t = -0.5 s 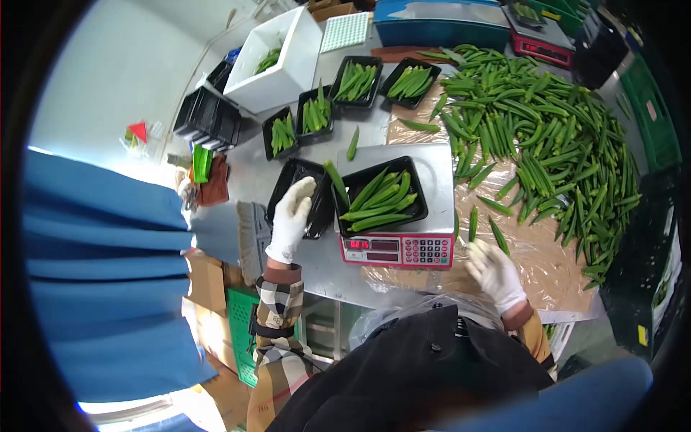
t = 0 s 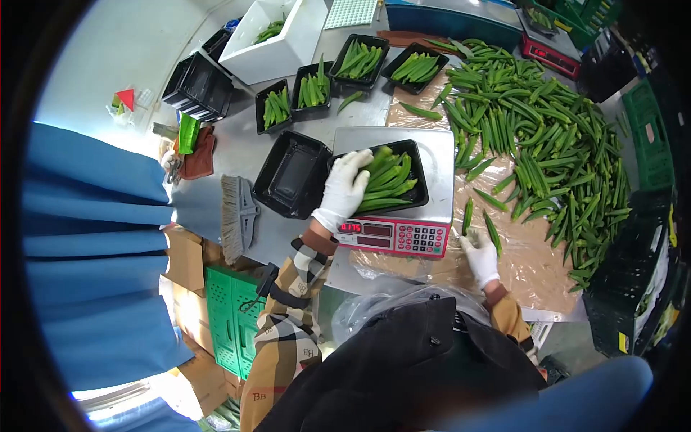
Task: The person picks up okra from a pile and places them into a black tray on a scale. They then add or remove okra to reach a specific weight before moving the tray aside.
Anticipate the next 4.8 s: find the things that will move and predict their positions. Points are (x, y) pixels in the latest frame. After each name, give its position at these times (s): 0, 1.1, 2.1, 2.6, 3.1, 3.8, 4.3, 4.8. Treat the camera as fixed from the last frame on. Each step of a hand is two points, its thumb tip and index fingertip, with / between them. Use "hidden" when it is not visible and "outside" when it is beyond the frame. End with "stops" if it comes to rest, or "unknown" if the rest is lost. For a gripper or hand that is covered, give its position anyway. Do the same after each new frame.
black tray filled with okra: (380, 178) (380, 178) (422, 88) (413, 62) stops
black plastic tray: (294, 173) (294, 173) (294, 173) (294, 173) (294, 173) (301, 174) (353, 155) (555, 192)
small okra pod: (350, 102) (350, 102) (350, 102) (353, 98) (356, 95) (292, 191) (316, 186) (503, 183)
long okra pod: (375, 164) (365, 185) hidden hidden hidden hidden hidden hidden
left hand: (359, 172)/(360, 151) (280, 206)/(278, 195) (387, 97)/(388, 96) (352, 95)/(349, 96) (352, 102)/(351, 93) (300, 192)/(299, 188) (333, 194)/(333, 186) (507, 188)/(518, 181)
right hand: (462, 239)/(468, 232) (470, 260)/(471, 250) (476, 251)/(475, 260) (476, 252)/(475, 262) (476, 253)/(476, 262) (479, 253)/(480, 258) (495, 235)/(501, 229) (595, 214)/(602, 213)

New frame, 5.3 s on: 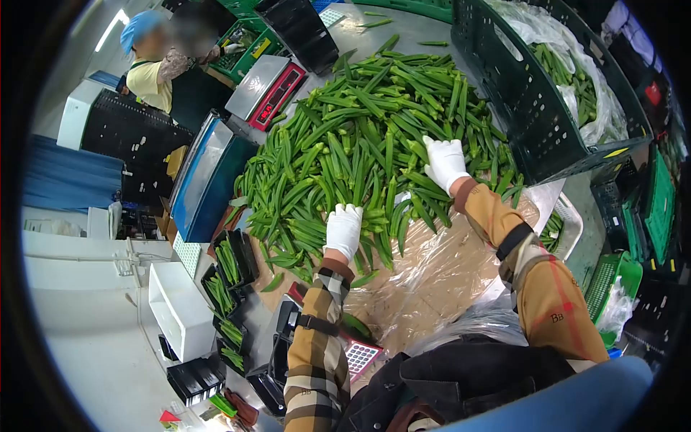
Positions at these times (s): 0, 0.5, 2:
black plastic tray: (287, 335) (287, 335) (274, 404)
handful of okra pods: (350, 213) (364, 230) (281, 390)
left hand: (348, 228)/(357, 210) (367, 255)/(370, 230) (276, 383)/(271, 369)
right hand: (429, 166)/(429, 137) (419, 226)/(418, 199) (291, 385)/(292, 380)

